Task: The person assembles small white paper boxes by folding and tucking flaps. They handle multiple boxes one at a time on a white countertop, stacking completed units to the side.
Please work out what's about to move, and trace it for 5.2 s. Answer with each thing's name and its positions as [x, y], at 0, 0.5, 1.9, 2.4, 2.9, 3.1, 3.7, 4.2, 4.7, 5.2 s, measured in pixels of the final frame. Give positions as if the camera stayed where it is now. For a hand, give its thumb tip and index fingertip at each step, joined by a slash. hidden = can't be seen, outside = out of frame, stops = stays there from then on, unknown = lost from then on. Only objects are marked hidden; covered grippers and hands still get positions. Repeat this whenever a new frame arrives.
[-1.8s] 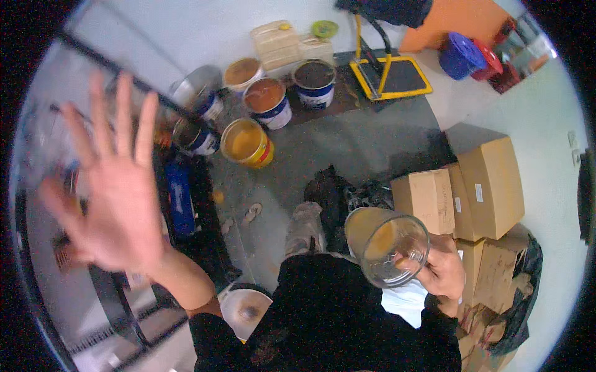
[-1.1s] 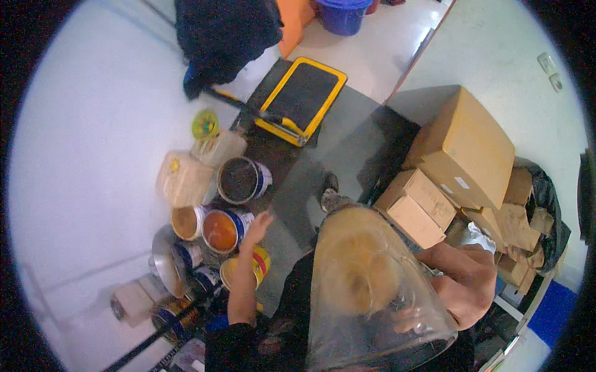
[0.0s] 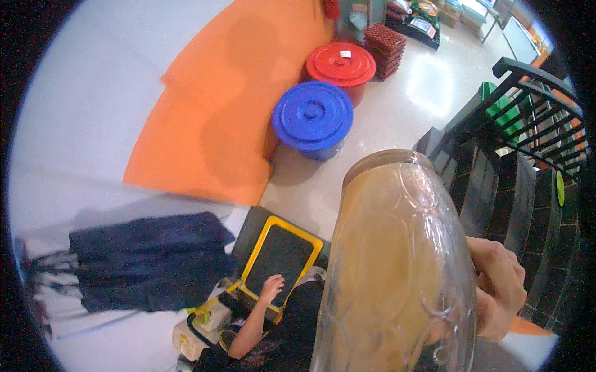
glass mug with handle: [396, 265] [460, 27] [508, 34] [525, 49] [527, 35] hidden hidden hidden hidden hidden
left hand: [283, 278]/[282, 274] [319, 210]/[324, 204] unknown
right hand: [403, 318]/[441, 264] [475, 31]/[475, 28] [509, 36]/[509, 36] [524, 49]/[523, 50] [527, 36]/[528, 36] unknown

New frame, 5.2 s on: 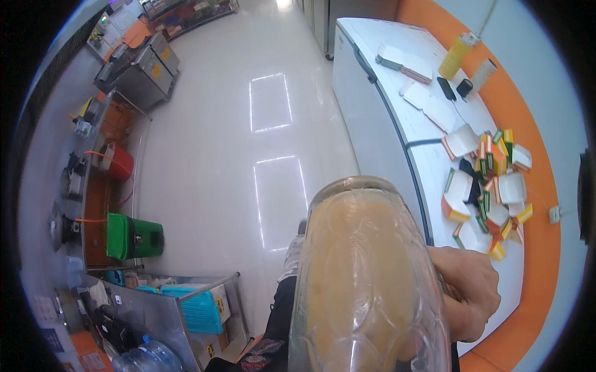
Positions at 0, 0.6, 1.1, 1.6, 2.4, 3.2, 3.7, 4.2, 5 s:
glass mug with handle: [367, 279] outside outside outside outside [389, 24] [397, 31] stops
left hand: [276, 318]/[275, 320] [281, 115]/[278, 117] [305, 151]/[300, 159] [303, 78]/[300, 83] [299, 93]/[296, 99] [297, 87]/[296, 90] [306, 70]/[304, 75] [311, 94]/[309, 98] [331, 71]/[329, 74]
right hand: [390, 294]/[415, 250] [377, 16]/[389, 17] outside outside outside [387, 33]/[386, 39] [398, 45]/[406, 49] [437, 99]/[453, 103] [435, 94]/[450, 97]

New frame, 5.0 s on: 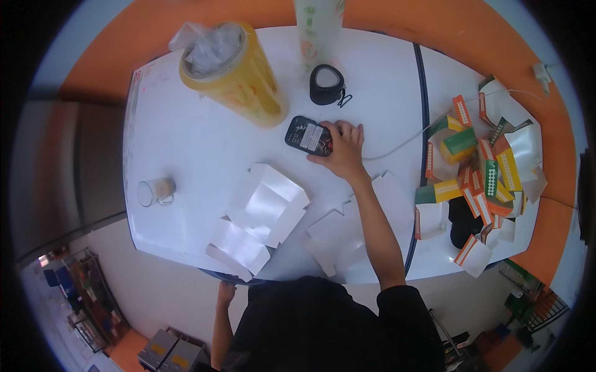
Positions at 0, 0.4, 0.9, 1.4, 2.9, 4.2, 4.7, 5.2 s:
black smartphone: [311, 137] [311, 136] [312, 136] [312, 135] [357, 122] stops
white paper box with orange, yellow and green sides: [349, 228] [349, 228] [349, 228] [349, 228] [344, 245] [348, 235] [342, 237] [327, 247]
stack of flat white box blanks: [259, 219] [259, 219] [259, 219] [259, 219] [259, 215] [250, 206] stops
left hand: [234, 280]/[234, 276] [234, 281]/[237, 278] [237, 281]/[238, 278] [237, 277]/[240, 274] [238, 248]/[227, 242] [342, 255]/[350, 241] [345, 252]/[345, 241] [339, 257]/[341, 246]
right hand: [311, 158]/[324, 124] [311, 158]/[324, 123] [313, 158]/[325, 123] [314, 157]/[326, 122] [368, 220]/[404, 204] [383, 244]/[384, 213] [361, 249]/[369, 233] [346, 260]/[351, 246]

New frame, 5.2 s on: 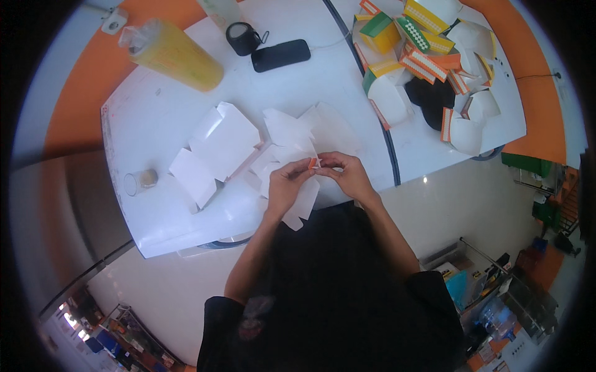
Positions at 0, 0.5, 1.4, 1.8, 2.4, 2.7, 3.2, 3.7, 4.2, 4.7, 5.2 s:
white paper box with orange, yellow and green sides: [291, 160] [293, 160] [301, 191] [307, 179] [307, 183] [308, 183] [309, 181] [298, 156] [310, 162] [282, 178] [280, 178]
left hand: [312, 172]/[310, 161] [315, 174]/[314, 163] [327, 141]/[317, 133] [313, 156]/[313, 150] [314, 166]/[312, 156] [315, 164]/[310, 153] [315, 164]/[312, 155] [337, 170]/[336, 160] [315, 214]/[323, 209] [320, 183]/[317, 173] [319, 192]/[318, 177]
right hand: [319, 170]/[319, 157] [324, 172]/[322, 160] [324, 163]/[325, 148] [331, 158]/[332, 147] [322, 163]/[322, 154] [321, 163]/[320, 152] [323, 160]/[322, 148] [353, 163]/[350, 147] [361, 165]/[354, 164] [334, 176]/[329, 165] [325, 185]/[324, 173]

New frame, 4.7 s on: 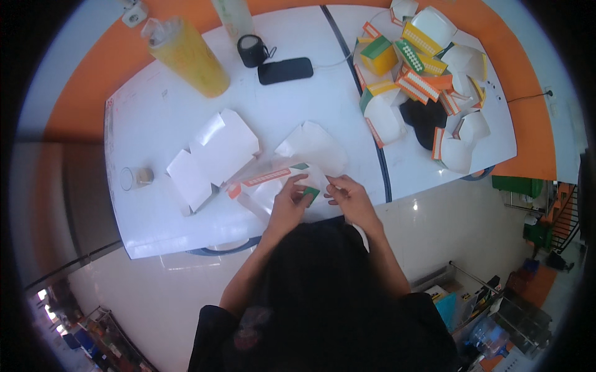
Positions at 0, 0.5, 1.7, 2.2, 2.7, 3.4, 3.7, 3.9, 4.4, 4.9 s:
white paper box with orange, yellow and green sides: [277, 186] [276, 186] [274, 179] [276, 185] [282, 183] [289, 169] [283, 169] [277, 169] [279, 173] [272, 167]
left hand: [314, 195]/[311, 185] [313, 203]/[313, 189] [298, 184]/[297, 176] [304, 194]/[303, 187] [311, 197]/[308, 185] [303, 172]/[303, 161] [307, 173]/[306, 164] [308, 174]/[309, 164] [315, 181]/[314, 173] [317, 180]/[314, 171]
right hand: [328, 188]/[324, 178] [319, 196]/[319, 184] [310, 192]/[308, 181] [314, 188]/[314, 183] [312, 191]/[313, 180] [329, 171]/[330, 158] [326, 163]/[329, 157] [325, 162]/[330, 159] [329, 166]/[331, 164] [334, 165]/[321, 165]

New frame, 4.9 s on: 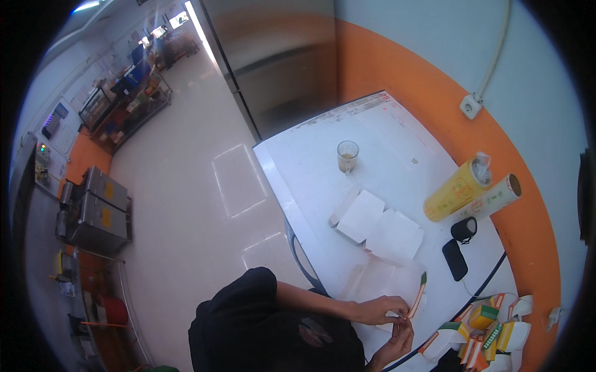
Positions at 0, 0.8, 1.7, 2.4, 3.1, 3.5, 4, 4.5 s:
white paper box with orange, yellow and green sides: [396, 288] [393, 296] [385, 301] [381, 302] [397, 315] [399, 336] [386, 324] [387, 326]
left hand: [398, 324]/[404, 320] [384, 329]/[381, 325] [376, 334]/[385, 329] [379, 332]/[382, 330] [402, 318]/[404, 321] [401, 307]/[407, 298] [413, 296]/[419, 300] [414, 306]/[405, 301]
right hand: [411, 330]/[405, 321] [399, 322]/[396, 321] [386, 334]/[394, 332] [387, 333]/[388, 330] [406, 330]/[425, 331] [425, 336]/[434, 336] [427, 320]/[425, 309] [427, 322]/[419, 319]

